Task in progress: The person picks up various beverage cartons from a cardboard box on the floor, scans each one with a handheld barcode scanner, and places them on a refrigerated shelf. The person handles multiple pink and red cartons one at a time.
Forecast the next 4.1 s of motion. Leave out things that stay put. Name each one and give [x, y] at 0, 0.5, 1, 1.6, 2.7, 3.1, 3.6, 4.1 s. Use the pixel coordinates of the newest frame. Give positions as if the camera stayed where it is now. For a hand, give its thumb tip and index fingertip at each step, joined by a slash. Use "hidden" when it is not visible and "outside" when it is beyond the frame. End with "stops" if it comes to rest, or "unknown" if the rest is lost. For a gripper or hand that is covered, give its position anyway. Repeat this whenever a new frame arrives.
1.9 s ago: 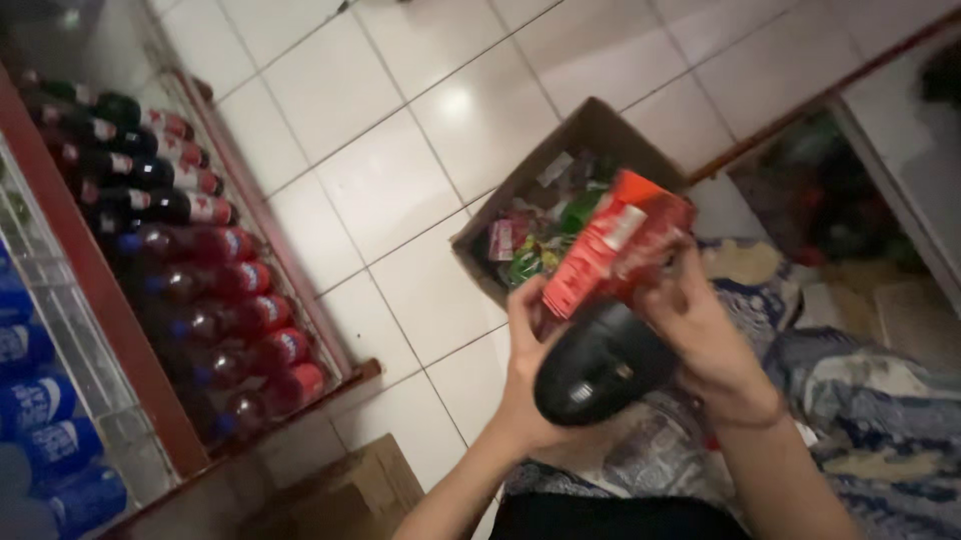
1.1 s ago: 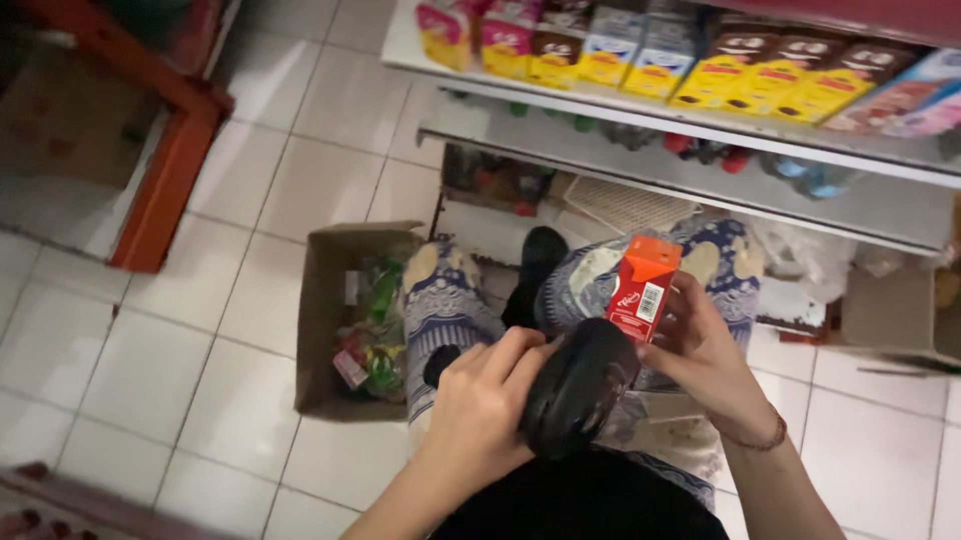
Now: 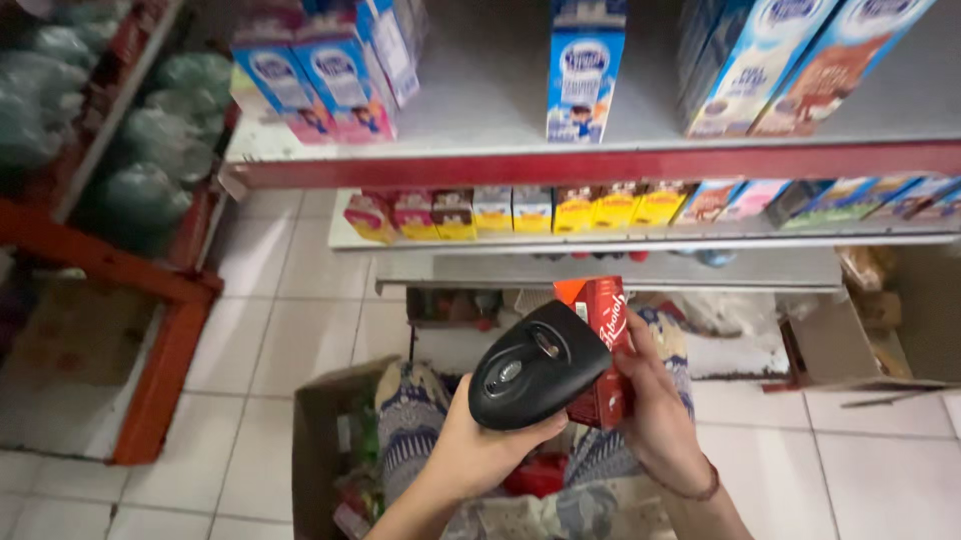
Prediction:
black handheld barcode scanner: [538, 366] [549, 321] outside [601, 8] [604, 2] outside [521, 137] [344, 448]
red Tehbotol tea carton: [598, 342] [680, 203] outside outside outside outside outside hidden
left hand: [568, 422]/[557, 389] [578, 352]/[574, 252] [563, 50]/outside [588, 42]/outside [589, 36]/outside [590, 26]/outside [518, 189]/[495, 97] [357, 476]/[341, 458]
right hand: [617, 353]/[618, 309] [658, 256]/[752, 178] outside outside outside outside outside [353, 287]/[349, 272]

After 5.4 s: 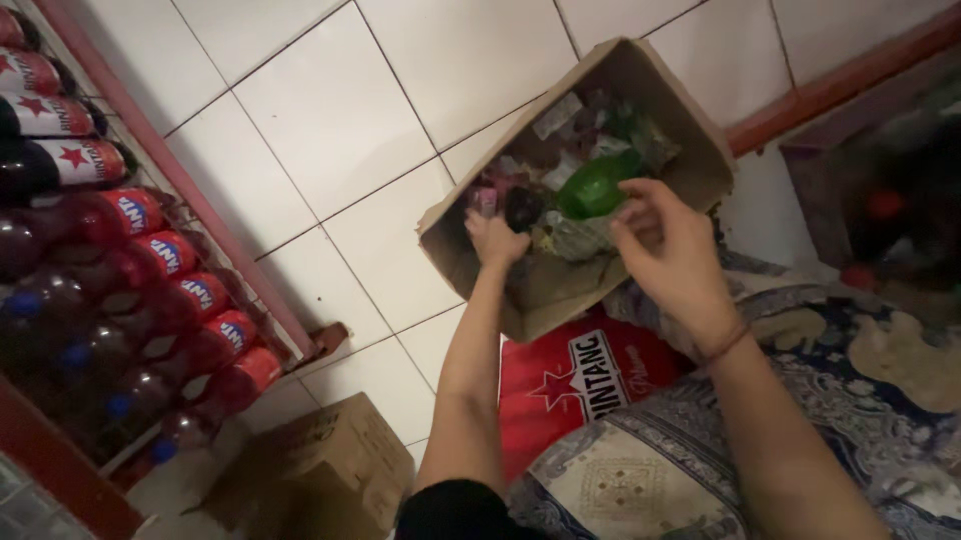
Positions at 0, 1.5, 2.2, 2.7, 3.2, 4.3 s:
black handheld barcode scanner: [521, 208] outside outside outside hidden hidden
pink Clevo milk carton: [482, 204] outside outside outside hidden hidden
left hand: [527, 233]/[503, 214] outside/[720, 499] outside outside unknown
right hand: [616, 224]/[621, 188] outside/[839, 464] outside outside unknown

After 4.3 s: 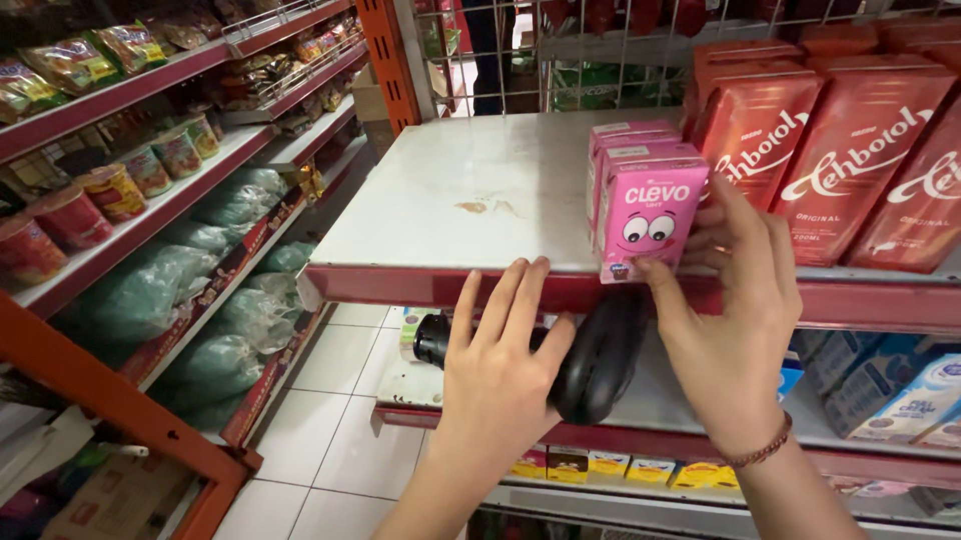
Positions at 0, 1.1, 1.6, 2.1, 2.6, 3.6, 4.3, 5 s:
black handheld barcode scanner: [598, 357] [576, 510] outside outside outside outside stops
pink Clevo milk carton: [650, 216] [676, 216] stops
left hand: [562, 371]/[563, 322] outside/[527, 493] outside outside outside outside outside outside
right hand: [649, 258]/[711, 176] [591, 429]/[605, 405] outside outside outside outside outside outside

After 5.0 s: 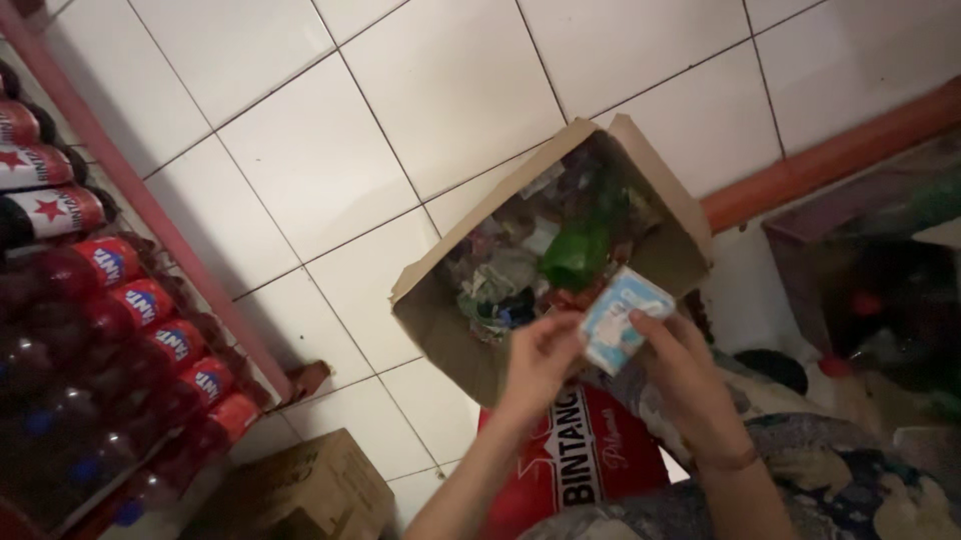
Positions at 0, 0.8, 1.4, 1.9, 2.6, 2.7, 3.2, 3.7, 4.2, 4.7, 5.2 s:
black handheld barcode scanner: [515, 310] [524, 315] [585, 454] outside outside outside outside outside hidden outside outside
white and blue Clevo milk carton: [623, 320] [656, 315] [772, 430] outside outside outside outside hidden hidden hidden hidden
left hand: [582, 335]/[586, 322] [554, 336]/[514, 307] outside outside outside outside outside unknown
right hand: [638, 309]/[620, 304] [651, 302]/[655, 277] [805, 438]/[784, 380] outside outside outside unknown

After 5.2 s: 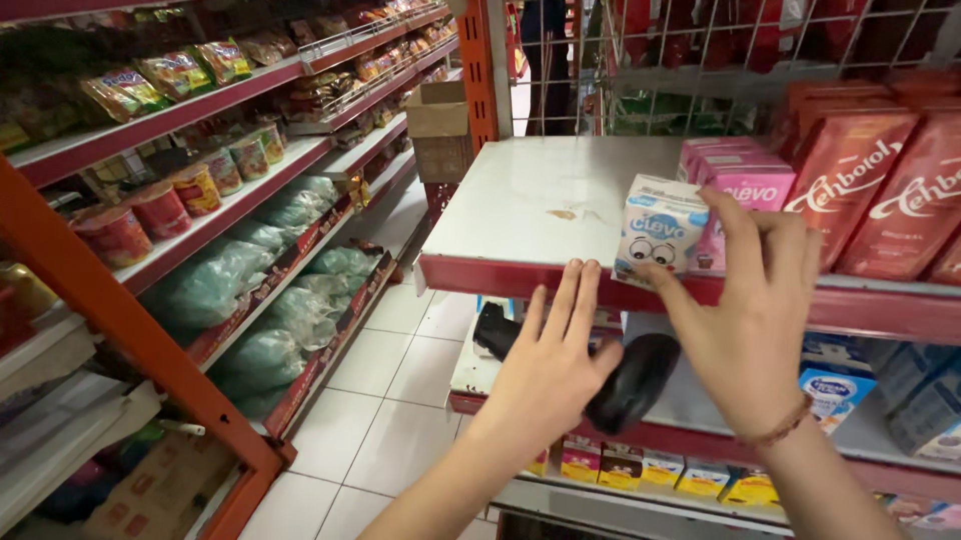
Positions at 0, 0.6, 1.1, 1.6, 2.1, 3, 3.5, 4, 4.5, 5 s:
black handheld barcode scanner: [629, 384] [632, 373] [637, 370] [638, 366] [629, 366] [584, 525] outside outside outside outside
left hand: [589, 371]/[599, 348] [597, 354]/[588, 341] [598, 352]/[594, 337] [600, 349]/[594, 334] [595, 339]/[588, 327] [543, 519]/[547, 478] outside outside outside outside
right hand: [652, 269]/[707, 197] [652, 257]/[711, 177] [689, 293]/[683, 250] [696, 335]/[663, 281] [690, 330]/[646, 277] [667, 450]/[693, 384] outside outside outside outside

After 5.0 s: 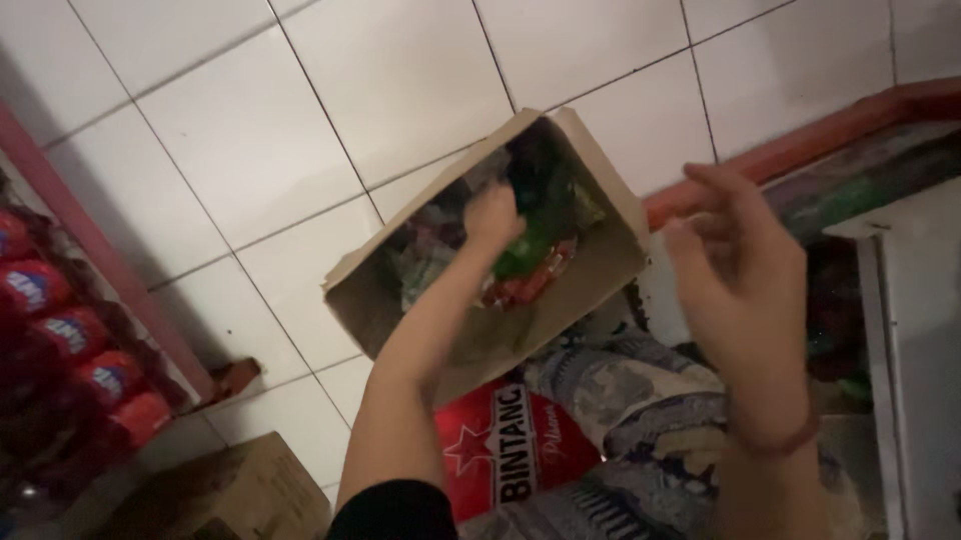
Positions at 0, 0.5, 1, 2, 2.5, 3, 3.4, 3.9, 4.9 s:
black handheld barcode scanner: [520, 183] [541, 177] [529, 179] outside outside outside outside outside outside
left hand: [512, 218]/[502, 197] [523, 161]/[517, 138] [508, 175]/[503, 159] outside outside outside outside outside outside
right hand: [679, 223]/[692, 172] [660, 241]/[678, 193] [629, 258]/[639, 206] [781, 488]/[704, 447] outside outside outside outside outside

